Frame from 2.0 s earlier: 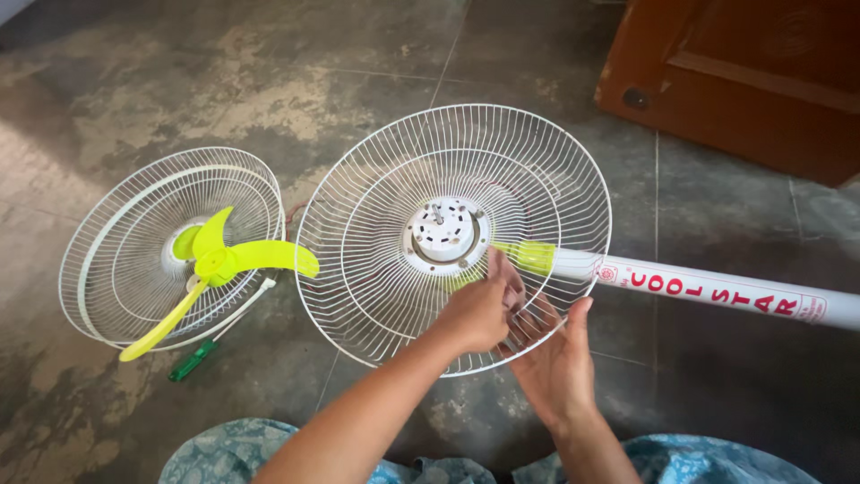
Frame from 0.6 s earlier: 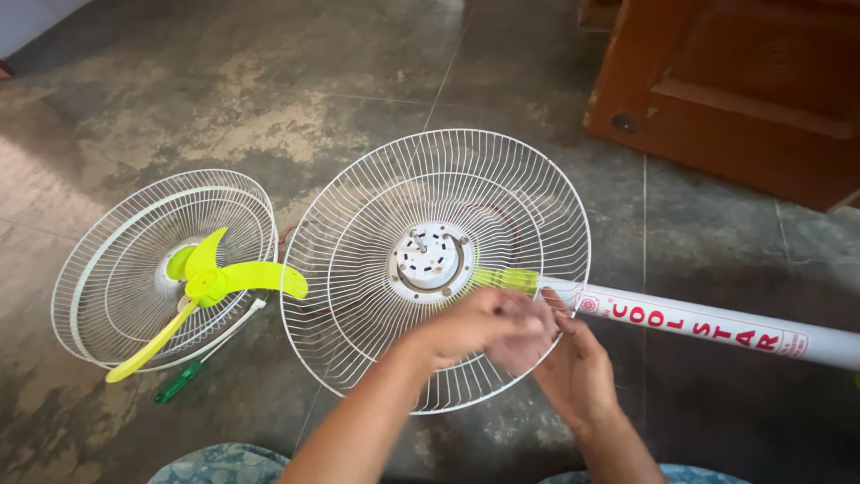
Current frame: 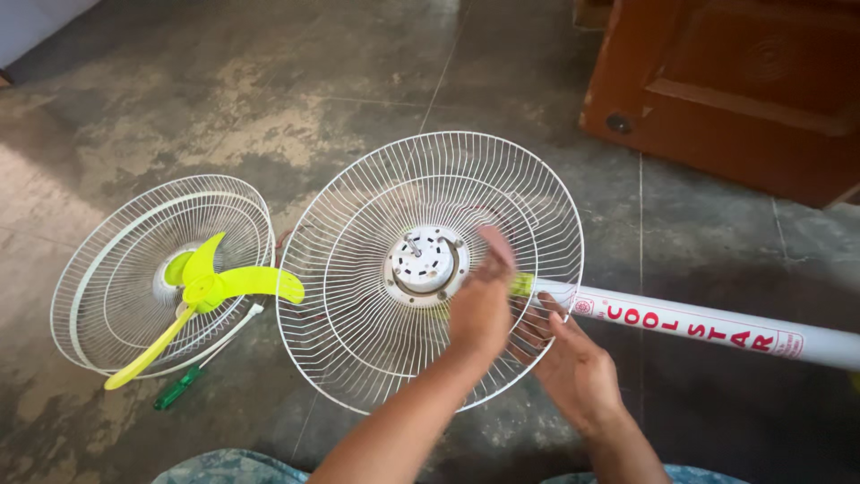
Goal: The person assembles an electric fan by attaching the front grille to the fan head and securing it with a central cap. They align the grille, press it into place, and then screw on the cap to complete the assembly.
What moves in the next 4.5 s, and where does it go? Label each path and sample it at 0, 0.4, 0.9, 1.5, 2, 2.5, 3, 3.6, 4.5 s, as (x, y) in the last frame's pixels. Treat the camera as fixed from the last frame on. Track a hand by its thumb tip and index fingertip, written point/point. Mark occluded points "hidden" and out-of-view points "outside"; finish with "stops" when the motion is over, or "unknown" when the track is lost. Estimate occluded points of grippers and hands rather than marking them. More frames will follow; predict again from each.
pinkish-brown cleaning cloth: (494, 253) (556, 290) (618, 284) (569, 267) (516, 374) (542, 340) (546, 307) (603, 303) (554, 319)
left hand: (501, 293)/(516, 257) (556, 318)/(568, 294) (579, 274)/(597, 284) (511, 287)/(494, 240) (510, 285)/(493, 238) (509, 282)/(492, 237) (508, 284)/(492, 237) (507, 282)/(491, 235) (505, 303)/(489, 252)
right hand: (560, 313)/(537, 293) (604, 299)/(532, 294) (600, 308)/(614, 272) (609, 267)/(580, 241) (530, 374)/(520, 369) (571, 333)/(553, 315) (533, 320)/(523, 305) (605, 309)/(600, 305) (560, 313)/(555, 310)

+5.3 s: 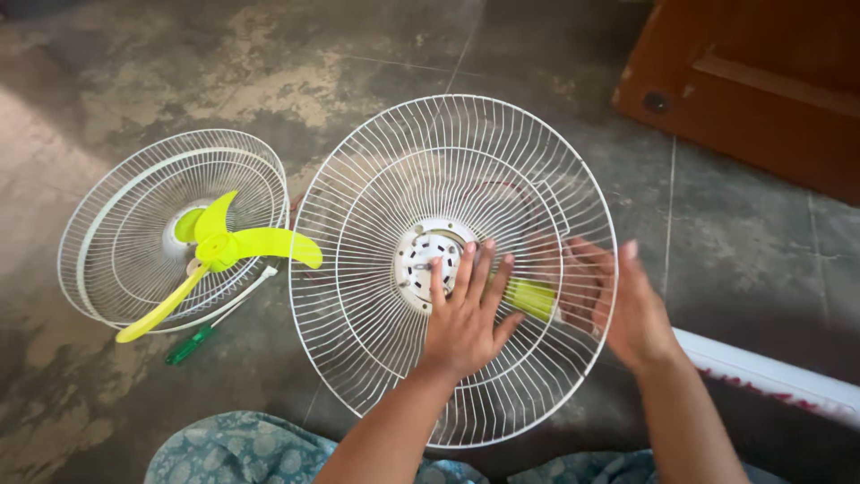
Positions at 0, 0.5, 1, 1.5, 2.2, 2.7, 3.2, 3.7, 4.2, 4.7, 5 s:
pinkish-brown cleaning cloth: (564, 276) (620, 289) (581, 302) (586, 289) (587, 295) (587, 280) (570, 251) (578, 253) (599, 297) (561, 294) (480, 360)
left hand: (521, 314)/(505, 255) (537, 294)/(513, 241) (556, 244)/(528, 194) (557, 244)/(532, 194) (562, 247)/(536, 196) (560, 246)/(530, 194) (550, 262)/(519, 209) (551, 257)/(520, 202) (550, 253)/(519, 204) (545, 300)/(527, 257) (480, 305)/(496, 293)
right hand: (618, 253)/(579, 249) (590, 260)/(617, 253) (612, 274)/(578, 247) (691, 249)/(582, 242) (690, 246)/(578, 243) (723, 206)/(577, 209) (725, 186)/(572, 177) (603, 212)/(584, 177) (641, 285)/(641, 253) (595, 291)/(592, 271) (499, 304)/(492, 279)

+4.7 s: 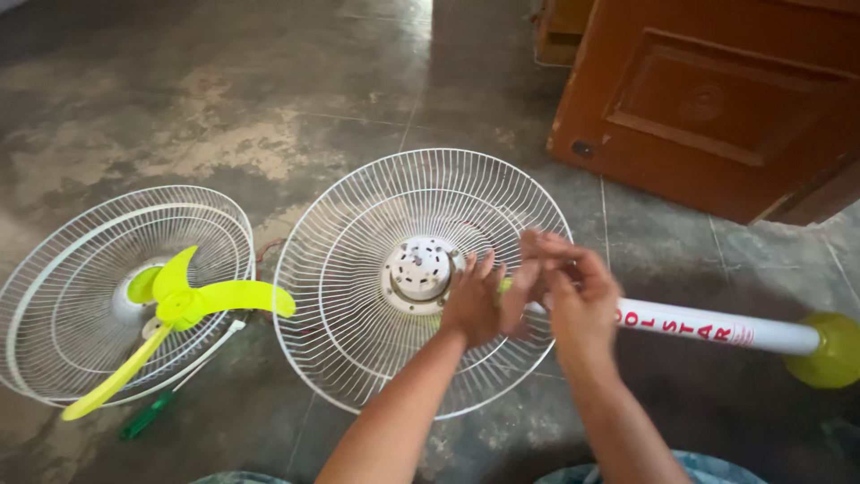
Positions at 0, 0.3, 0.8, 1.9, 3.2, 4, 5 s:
pinkish-brown cleaning cloth: (527, 276) (469, 340) (342, 254) (371, 284) (402, 285) (351, 226) (352, 191)
white pedestal fan with rear grille: (426, 277) (430, 273) (423, 272) (420, 283) (415, 293) (411, 279) (414, 271)
left hand: (512, 292)/(493, 263) (466, 292)/(477, 283) (361, 281)/(360, 241) (379, 297)/(378, 292) (407, 283)/(403, 270) (348, 242)/(350, 226) (353, 205)/(360, 195)
right hand: (551, 270)/(547, 255) (480, 293)/(472, 274) (421, 330)/(454, 235) (412, 337)/(453, 242) (399, 361)/(444, 266) (386, 290)/(397, 257) (395, 276)/(406, 253)

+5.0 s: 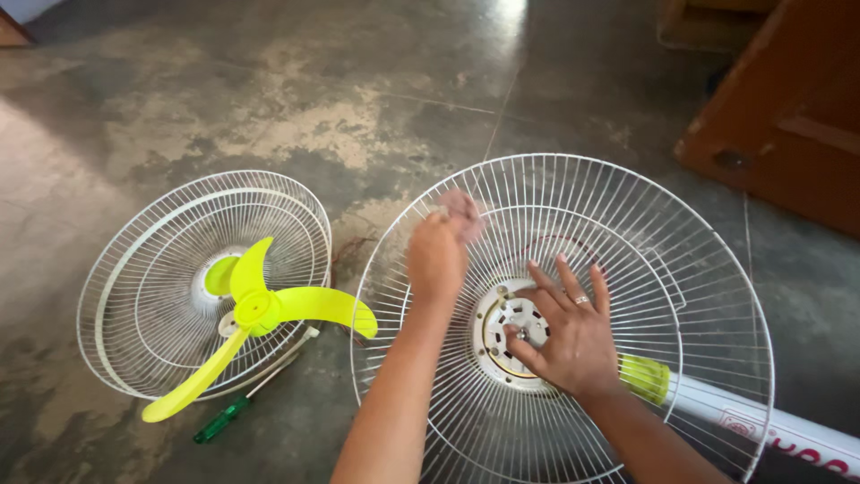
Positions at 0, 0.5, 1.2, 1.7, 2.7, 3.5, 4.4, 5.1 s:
pinkish-brown cleaning cloth: (460, 215) (483, 233) (440, 236) (399, 270) (460, 218) (523, 232) (586, 210) (571, 191)
white pedestal fan with rear grille: (540, 336) (539, 333) (541, 334) (542, 339) (536, 344) (543, 338) (523, 344) (512, 339)
left hand: (460, 233)/(468, 221) (477, 258)/(486, 240) (429, 260)/(442, 239) (403, 293)/(402, 286) (462, 235)/(461, 214) (520, 253)/(526, 247) (565, 180)/(554, 180) (572, 199)/(567, 188)
right hand: (507, 329)/(520, 298) (512, 328)/(525, 297) (514, 326)/(527, 298) (512, 331)/(524, 298) (501, 340)/(518, 304) (510, 324)/(526, 290) (491, 344)/(508, 288) (485, 342)/(500, 300)

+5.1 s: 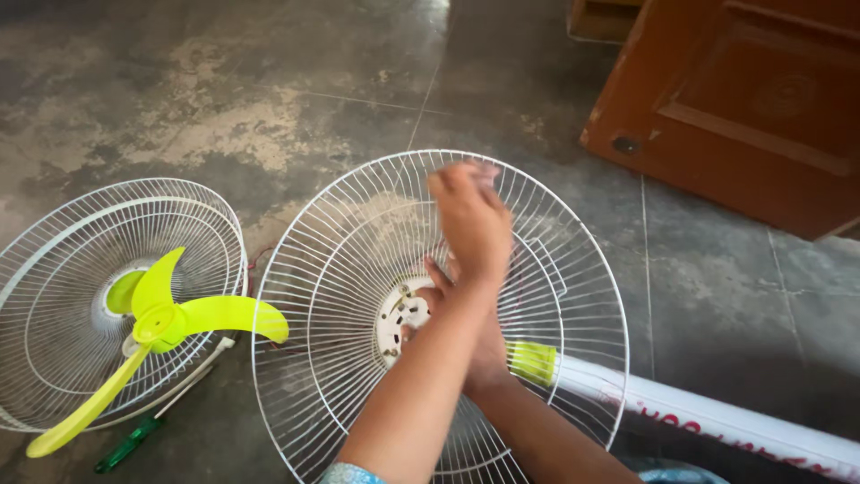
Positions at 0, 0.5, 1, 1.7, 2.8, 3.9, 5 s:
pinkish-brown cleaning cloth: (481, 177) (600, 318) (516, 170) (412, 237) (369, 286) (395, 269) (593, 299)
white pedestal fan with rear grille: (434, 328) (440, 326) (445, 323) (459, 330) (437, 325) (425, 326) (479, 325)
left hand: (483, 186)/(476, 175) (601, 319)/(605, 313) (514, 173)/(520, 160) (410, 259)/(422, 251) (373, 299)/(377, 282) (384, 262)/(386, 247) (584, 302)/(559, 258)
right hand: (407, 333)/(421, 290) (416, 323)/(431, 289) (419, 324)/(425, 280) (430, 322)/(445, 279) (421, 338)/(456, 262) (423, 344)/(450, 258) (669, 236)/(554, 275)

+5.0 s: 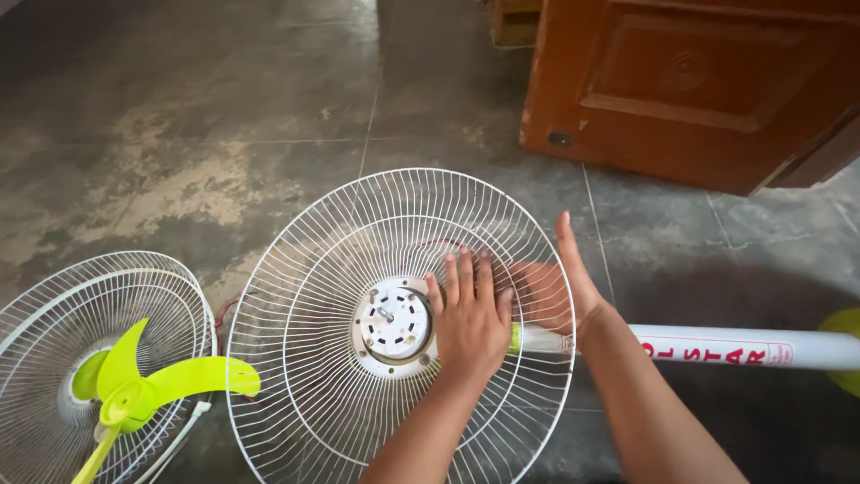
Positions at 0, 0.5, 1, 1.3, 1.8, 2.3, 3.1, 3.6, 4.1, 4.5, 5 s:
pinkish-brown cleaning cloth: (517, 285) (525, 288) (566, 275) (535, 305) (582, 304) (544, 313) (499, 296) (316, 354) (347, 333) (348, 380) (307, 342)
white pedestal fan with rear grille: (402, 329) (411, 330) (413, 332) (412, 332) (416, 333) (412, 332) (406, 349) (406, 323) stops
left hand: (509, 290)/(481, 253) (514, 297)/(486, 255) (512, 296)/(486, 254) (511, 292)/(485, 253) (511, 289)/(486, 251) (507, 288)/(484, 253) (473, 279)/(482, 285) (312, 344)/(296, 325) (352, 339)/(350, 332) (342, 395)/(349, 388) (335, 372)/(325, 347)
right hand: (568, 216)/(481, 270) (542, 241)/(512, 276) (555, 248)/(550, 255) (538, 284)/(520, 278) (561, 273)/(576, 290) (548, 312)/(535, 294) (516, 327)/(503, 288) (390, 390)/(416, 283) (389, 399)/(416, 289) stops

